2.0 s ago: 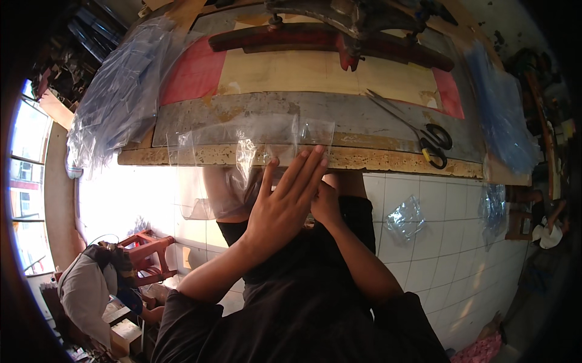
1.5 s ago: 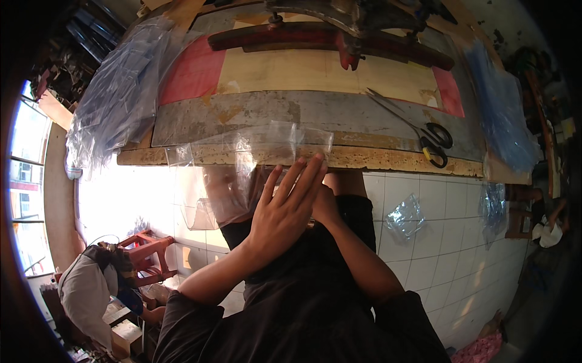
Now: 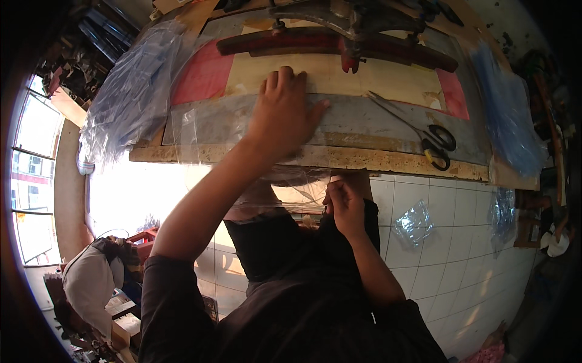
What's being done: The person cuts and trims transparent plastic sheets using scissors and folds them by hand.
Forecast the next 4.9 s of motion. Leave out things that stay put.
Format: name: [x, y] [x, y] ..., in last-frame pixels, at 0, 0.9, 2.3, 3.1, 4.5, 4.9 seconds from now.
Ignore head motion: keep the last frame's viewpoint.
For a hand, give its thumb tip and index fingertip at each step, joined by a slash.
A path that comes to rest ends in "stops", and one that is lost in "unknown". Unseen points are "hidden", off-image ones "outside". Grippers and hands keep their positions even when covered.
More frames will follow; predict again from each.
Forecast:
black and yellow scissors: [416, 130] [416, 130] [416, 130] [418, 129] [365, 233] [366, 236]
transparent plastic sheet: [250, 145] [258, 143] [253, 156] [253, 171] [254, 182] [253, 183]
left hand: [324, 102]/[305, 71] [298, 61]/[277, 60] [325, 228]/[305, 203] [304, 231]/[308, 206] [313, 229]/[300, 195] [313, 229]/[299, 195]
right hand: [332, 185]/[328, 193] [330, 180]/[325, 188] [332, 222]/[325, 227] [438, 152]/[444, 134] [349, 261]/[377, 245] [351, 260]/[373, 247]

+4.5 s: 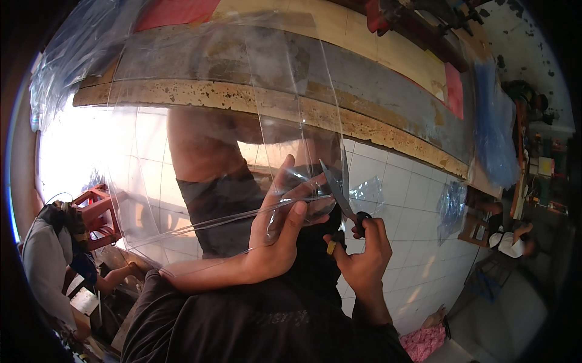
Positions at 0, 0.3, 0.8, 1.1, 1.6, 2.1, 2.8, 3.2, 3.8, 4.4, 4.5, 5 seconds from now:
black and yellow scissors: [346, 210] [346, 213] [346, 217] [347, 217] [348, 217] [349, 214] [349, 213] [349, 213] [348, 214] [356, 221] [369, 218] [347, 232]
right hand: [325, 238]/[357, 223] [327, 237]/[352, 225] [329, 243]/[345, 229] [331, 241]/[344, 231] [324, 257]/[336, 239] [329, 242]/[349, 225] [335, 239]/[350, 228] [335, 239]/[350, 228] [339, 238]/[345, 230] [341, 259]/[343, 236] [359, 259]/[349, 233] [334, 274]/[339, 248]

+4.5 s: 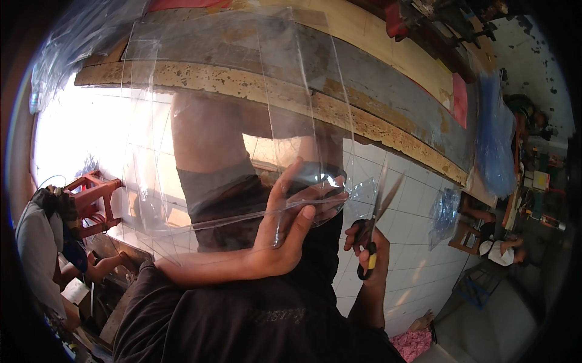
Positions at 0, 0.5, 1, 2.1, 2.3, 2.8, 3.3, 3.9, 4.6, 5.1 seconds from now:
black and yellow scissors: [375, 218] [351, 231] [346, 232] [345, 212] [347, 208] [346, 213] [346, 216] [347, 215] [350, 220] [352, 218]
transparent plastic sheet: [238, 132] [237, 126] [230, 128] [237, 140] stops
left hand: [311, 209]/[295, 157] [300, 203]/[283, 157] [290, 208]/[274, 162] [298, 229]/[293, 183] [300, 231]/[294, 185] [300, 232]/[295, 189] [301, 233]/[299, 190] [303, 231]/[296, 188] stops
right hand: [362, 258]/[350, 233] [335, 272]/[341, 246] [333, 268]/[341, 249] [318, 237]/[336, 227] [318, 235]/[337, 224] [320, 237]/[341, 230] [321, 240]/[341, 234] [322, 239]/[339, 234] [331, 244]/[334, 240] [335, 244]/[335, 240]

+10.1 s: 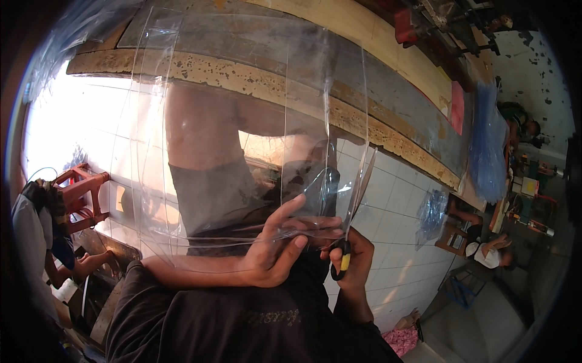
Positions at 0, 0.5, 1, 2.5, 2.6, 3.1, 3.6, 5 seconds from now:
black and yellow scissors: [349, 222] [350, 221] [350, 223] [357, 211] [368, 207] [362, 179] [353, 176] [353, 160]
transparent plastic sheet: [246, 139] [244, 139] [243, 140] [243, 138] [241, 136] [246, 116] [240, 117] [235, 100]
left hand: [301, 240]/[300, 193] [302, 241]/[302, 192] [301, 240]/[300, 193] [301, 242]/[300, 195] [299, 240]/[297, 192] [284, 289]/[294, 258] [295, 134]/[319, 125] [346, 110]/[341, 55]
right hand: [326, 252]/[327, 242] [327, 250]/[331, 244] [325, 250]/[332, 248] [335, 237]/[335, 234] [343, 232]/[341, 225] [325, 198]/[332, 189] [317, 197]/[326, 188] [316, 173]/[325, 166]

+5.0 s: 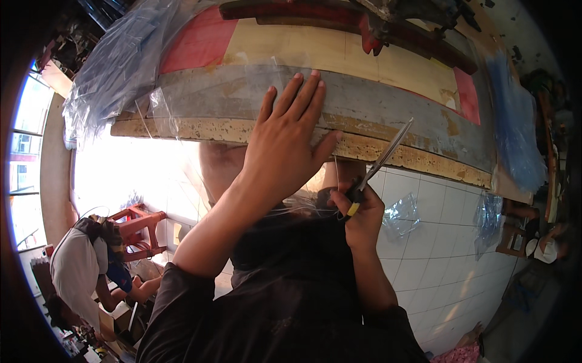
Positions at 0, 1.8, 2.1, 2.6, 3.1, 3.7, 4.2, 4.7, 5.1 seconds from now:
black and yellow scissors: [366, 179] [365, 172] [362, 181] [363, 195] [374, 203] [362, 228] stops
transparent plastic sheet: [244, 145] [248, 136] [248, 136] [246, 143] [254, 150] [259, 160] [264, 167] stops
left hand: [336, 135]/[318, 85] [350, 150]/[326, 65] [348, 156]/[328, 74] [326, 129]/[325, 80] [297, 264]/[315, 250] [292, 247]/[308, 224] [299, 254]/[314, 245] [300, 256]/[314, 243] [302, 256]/[313, 249]
right hand: [333, 196]/[341, 189] [328, 180]/[338, 176] [327, 192]/[334, 189] [327, 210]/[335, 202] [330, 225]/[338, 215] [334, 253]/[354, 236] [337, 246]/[358, 237] [336, 246]/[361, 236] [341, 244]/[360, 242]

